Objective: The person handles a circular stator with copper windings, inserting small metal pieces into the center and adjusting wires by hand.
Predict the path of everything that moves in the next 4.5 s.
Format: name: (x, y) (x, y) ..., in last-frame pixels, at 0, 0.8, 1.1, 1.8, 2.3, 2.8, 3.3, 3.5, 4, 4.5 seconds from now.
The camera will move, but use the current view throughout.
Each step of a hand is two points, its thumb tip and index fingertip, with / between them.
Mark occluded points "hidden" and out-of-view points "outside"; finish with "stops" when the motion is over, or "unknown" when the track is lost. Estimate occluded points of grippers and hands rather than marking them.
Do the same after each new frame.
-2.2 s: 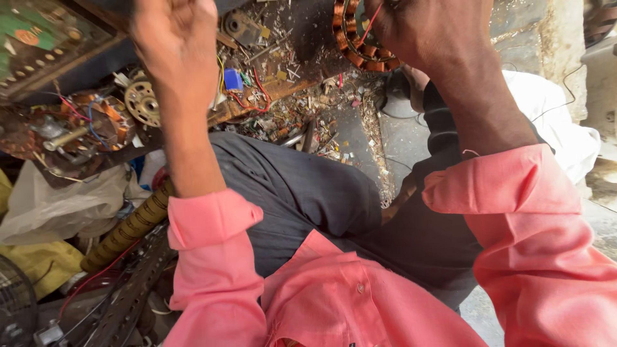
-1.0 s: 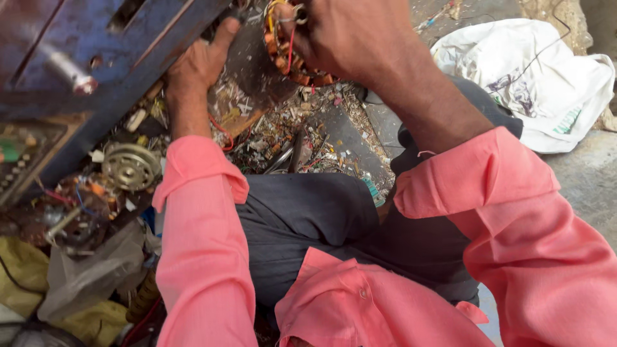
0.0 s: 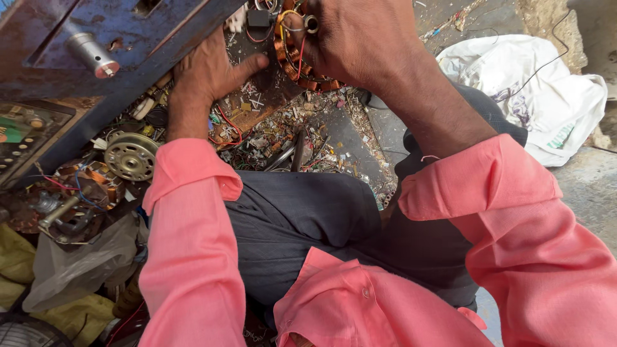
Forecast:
circular stator with copper windings: (311, 46) (326, 40) (321, 48) (315, 47) (317, 48) (311, 48) (292, 54) (283, 58) (288, 51) (282, 46)
white cylindrical capacitor with wires: hidden hidden hidden hidden hidden (229, 30) (234, 37) (233, 47) (238, 46) (237, 55)
left hand: (268, 66)/(219, 4) (248, 38)/(191, 15) (235, 19)/(191, 3) (230, 27)/(191, 14) (260, 76)/(200, 22) (260, 88)/(229, 47) (251, 74)/(218, 58) (248, 83)/(219, 67) (245, 85)/(213, 55) (194, 100)/(172, 94)
right hand: (296, 23)/(315, 19) (299, 29)/(334, 28) (294, 37)/(331, 33) (295, 41)/(327, 31) (292, 46)/(326, 36) (290, 48)/(318, 34) (274, 47)/(306, 38) (274, 45)/(309, 39) (289, 40)/(315, 30) (296, 40)/(333, 25)

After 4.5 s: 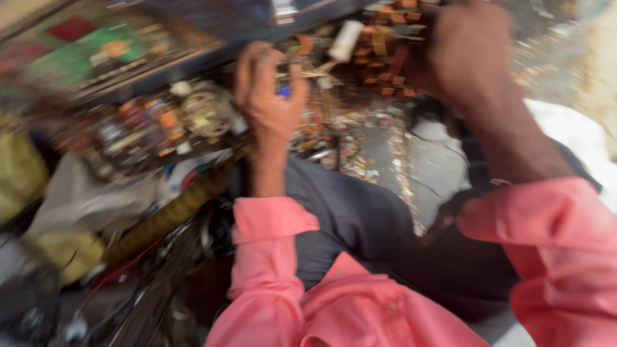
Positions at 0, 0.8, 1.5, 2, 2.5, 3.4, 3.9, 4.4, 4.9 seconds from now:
circular stator with copper windings: (395, 48) (431, 32) stops
orange-handled scissors: hidden (264, 66) (264, 66) (264, 66) (264, 66) (316, 47) (326, 36) (310, 67) outside
left hand: (292, 68)/(279, 56) (159, 187)/(155, 172) (144, 188)/(133, 188) (146, 157)/(124, 149) (290, 175)/(277, 160) (332, 78)/(314, 59) (327, 74)/(325, 68) (322, 121)/(318, 113) (156, 68)/(125, 47)
right hand: (401, 48)/(440, 46) (388, 32)/(409, 25) unknown

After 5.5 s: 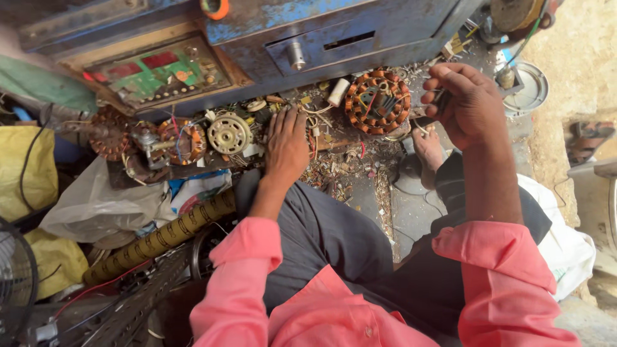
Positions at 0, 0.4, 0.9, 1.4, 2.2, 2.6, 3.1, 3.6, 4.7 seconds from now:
bunch of small metal pieces: (441, 98) (430, 99) (425, 92) (428, 97) (429, 91) (430, 91) (429, 94) (431, 91) (431, 89)
left hand: (304, 130)/(301, 109) (336, 108)/(318, 73) (339, 79)/(330, 62) (333, 73)/(316, 69) (334, 76)/(321, 65) (341, 100)/(322, 68) (299, 94)/(304, 83) (305, 93)/(304, 85) (289, 83)/(301, 78)
right hand: (442, 70)/(436, 71) (432, 72)/(425, 72) (427, 68)/(416, 69) (430, 72)/(421, 72) (432, 65)/(422, 66) (432, 64)/(422, 66) (431, 66)/(423, 67) (435, 65)/(427, 66) (438, 66)/(430, 69)

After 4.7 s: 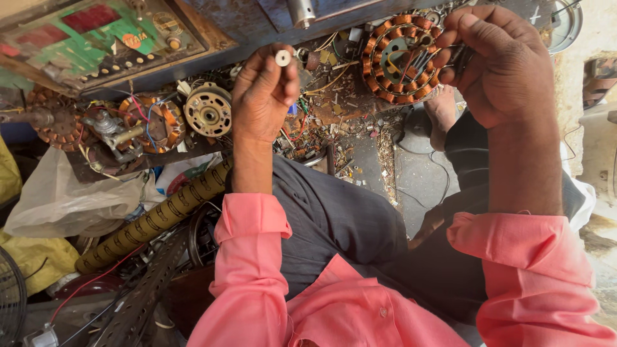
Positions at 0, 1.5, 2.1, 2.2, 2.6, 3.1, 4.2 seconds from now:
small white plastic knob: (282, 58) (265, 70) hidden hidden hidden hidden hidden
bunch of small metal pieces: (460, 58) (461, 59) (464, 58) (467, 53) (473, 55) (479, 53) (468, 48)
left hand: (269, 60)/(285, 51) (268, 72)/(263, 60) (281, 66)/(275, 68) (275, 63)/(269, 65) (361, 12)/outside (336, 55)/(333, 35) (286, 68)/(281, 49)
right hand: (472, 25)/(460, 30) (471, 19)/(461, 35) (474, 27)/(464, 35) (475, 26)/(467, 34) (485, 24)/(474, 29) (488, 23)/(483, 30) (481, 27)/(475, 32)

